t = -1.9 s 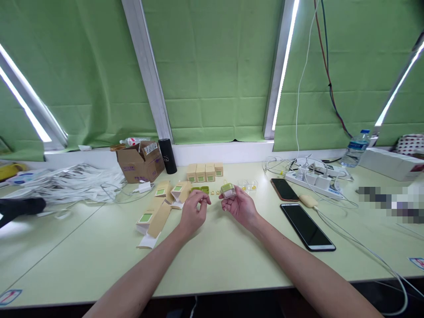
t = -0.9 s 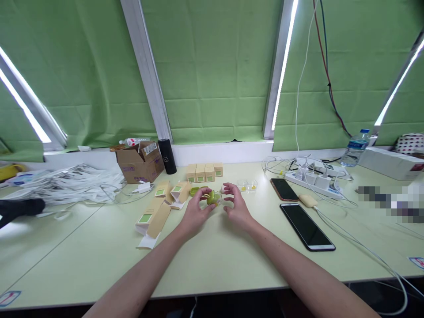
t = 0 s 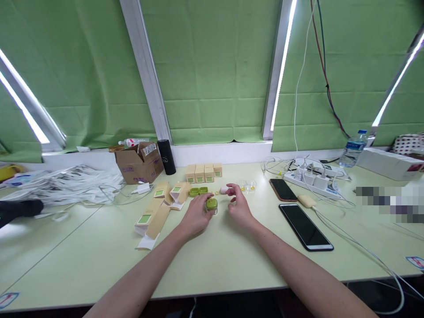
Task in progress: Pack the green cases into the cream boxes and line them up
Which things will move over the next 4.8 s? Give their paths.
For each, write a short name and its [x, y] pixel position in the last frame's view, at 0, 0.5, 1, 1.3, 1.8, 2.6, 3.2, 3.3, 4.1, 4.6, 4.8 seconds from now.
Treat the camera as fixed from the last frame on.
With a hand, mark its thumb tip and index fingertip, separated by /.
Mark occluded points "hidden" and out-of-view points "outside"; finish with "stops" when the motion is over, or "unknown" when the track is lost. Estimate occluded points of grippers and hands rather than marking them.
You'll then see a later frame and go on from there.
cream box with green label: [152, 219] [152, 219] [155, 216] [159, 219] [190, 175] [216, 185] [214, 190] [219, 201] [216, 198] [209, 191] [209, 186]
left hand: [213, 210]/[213, 197] [178, 179]/[177, 173] [163, 213]/[149, 202] [154, 219]/[149, 204] [189, 187]/[181, 176] [210, 192]/[205, 178] [210, 201]/[207, 183] [207, 202]/[213, 190] [211, 203]/[214, 198] [214, 201]/[211, 188] [213, 198]/[205, 182]
right hand: [231, 209]/[227, 188] [229, 208]/[225, 193] [228, 207]/[226, 193] [227, 205]/[226, 192] [222, 200]/[219, 185] [223, 198]/[217, 189] [224, 201]/[223, 184] [223, 204]/[224, 186] [226, 203]/[224, 189] [223, 201]/[225, 186] [223, 199]/[223, 186]

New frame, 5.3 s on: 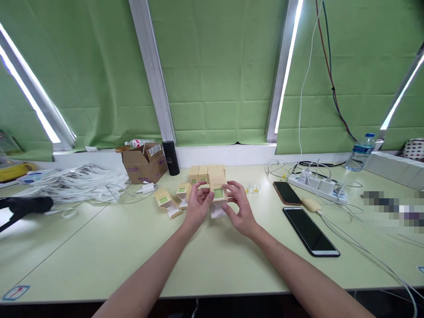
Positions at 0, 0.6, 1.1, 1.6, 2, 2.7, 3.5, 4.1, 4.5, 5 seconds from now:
left hand: [214, 191]/[206, 184] [217, 200]/[213, 185] [216, 198]/[215, 186] [217, 198]/[216, 186] [217, 198]/[216, 188] [219, 211]/[217, 183] [217, 201]/[214, 183] [216, 200]/[212, 185] stops
right hand: [224, 204]/[223, 187] [228, 199]/[224, 187] [227, 202]/[223, 187] [225, 199]/[223, 189] [225, 197]/[222, 190] [227, 195]/[225, 187] [228, 198]/[223, 188] [224, 202]/[220, 190] [222, 203]/[220, 190] [225, 200]/[221, 190]

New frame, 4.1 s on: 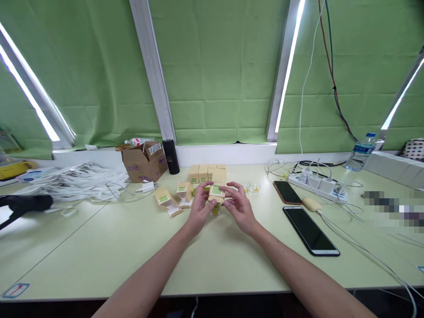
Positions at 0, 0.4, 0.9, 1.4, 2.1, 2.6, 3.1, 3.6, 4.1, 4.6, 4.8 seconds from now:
green-lidded clear case: [215, 211] [215, 211] [215, 211] [215, 211] [215, 211] [215, 211] [214, 207] [228, 201] [229, 200] [234, 187] [229, 187]
cream box with green label: [218, 188] [218, 188] [218, 188] [218, 187] [215, 180] [205, 183] [202, 187] [215, 203] [215, 204] [216, 205] [218, 207]
left hand: [217, 199]/[212, 184] [217, 198]/[213, 185] [218, 197]/[215, 186] [216, 196]/[213, 187] [209, 192]/[207, 181] [209, 189]/[198, 180] [201, 191]/[196, 182] [211, 206]/[212, 194] [209, 194]/[208, 194] [210, 194]/[212, 188] [213, 197]/[215, 189]
right hand: [225, 201]/[221, 189] [223, 202]/[221, 189] [225, 199]/[222, 189] [225, 199]/[220, 188] [223, 205]/[229, 180] [221, 214]/[212, 197] [218, 212]/[215, 197] [233, 206]/[228, 195] [232, 206]/[228, 195] [235, 191]/[237, 182] [233, 193]/[236, 182]

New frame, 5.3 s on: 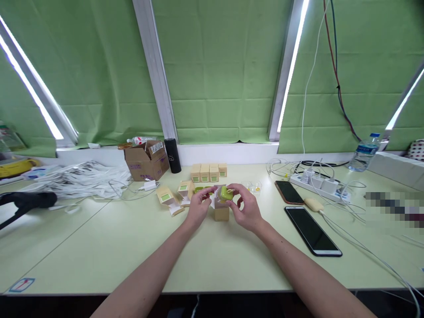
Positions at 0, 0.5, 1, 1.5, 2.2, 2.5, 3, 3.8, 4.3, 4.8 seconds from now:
green-lidded clear case: [227, 193] [223, 201] [221, 202] [221, 205] [222, 206] [222, 206] hidden hidden hidden hidden
left hand: [210, 201]/[217, 188] [210, 202]/[218, 188] [211, 202]/[218, 188] [211, 202]/[218, 189] [212, 199]/[218, 189] [216, 200]/[218, 188] [217, 202]/[217, 189] [216, 203]/[217, 199] [215, 203]/[217, 201] [215, 203]/[216, 204]
right hand: [230, 202]/[227, 190] [229, 207]/[224, 199] [227, 199]/[222, 202] [223, 201]/[221, 201] [234, 192]/[232, 189] [232, 197]/[232, 189] [227, 199]/[229, 191] [226, 202]/[226, 192] [229, 202]/[227, 200] [229, 205]/[228, 205]

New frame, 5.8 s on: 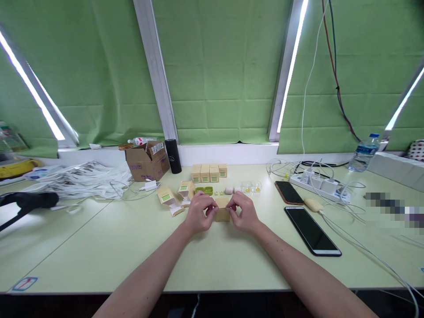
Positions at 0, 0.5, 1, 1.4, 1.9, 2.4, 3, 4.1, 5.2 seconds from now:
cream box with green label: [222, 210] [222, 209] [222, 207] [224, 206] [224, 205] [224, 205] [227, 176] [224, 175] [224, 173]
left hand: [217, 209]/[215, 213] [213, 199]/[217, 199] [210, 198]/[212, 203] [211, 203]/[216, 201] [209, 203]/[212, 207] [205, 198]/[209, 201] [205, 198]/[208, 200] [208, 200]/[212, 203] [212, 205]/[215, 209]
right hand: [230, 210]/[231, 213] [231, 211]/[228, 205] [235, 202]/[232, 194] [234, 207]/[229, 197] [237, 207]/[231, 199] [236, 204]/[229, 190] [230, 179]/[228, 169] [227, 181]/[225, 181] [223, 209]/[223, 211]

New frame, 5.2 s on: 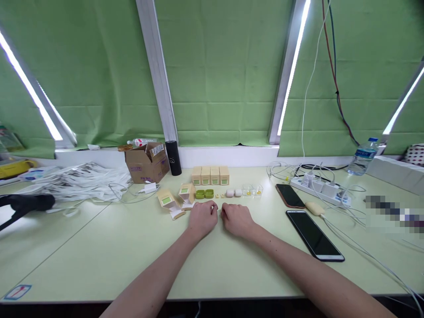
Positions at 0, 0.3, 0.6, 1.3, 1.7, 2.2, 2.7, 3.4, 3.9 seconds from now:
green case lid: [209, 193] [209, 193] [210, 193] [216, 197] [227, 202] [225, 205] [223, 201] [223, 201] [225, 204]
left hand: [213, 208]/[216, 212] [208, 203]/[211, 204] [206, 198]/[206, 195] [206, 205]/[210, 207] [217, 209]/[220, 211] [218, 210]/[225, 200] [220, 205]/[219, 200] [214, 201]/[214, 215] [217, 209]/[225, 197]
right hand: [225, 213]/[225, 215] [227, 216]/[225, 217] [228, 214]/[226, 215] [227, 209]/[224, 199] [229, 209]/[226, 197] [227, 214]/[224, 200] [227, 212]/[226, 189] [225, 209]/[224, 197] [225, 209]/[225, 200]

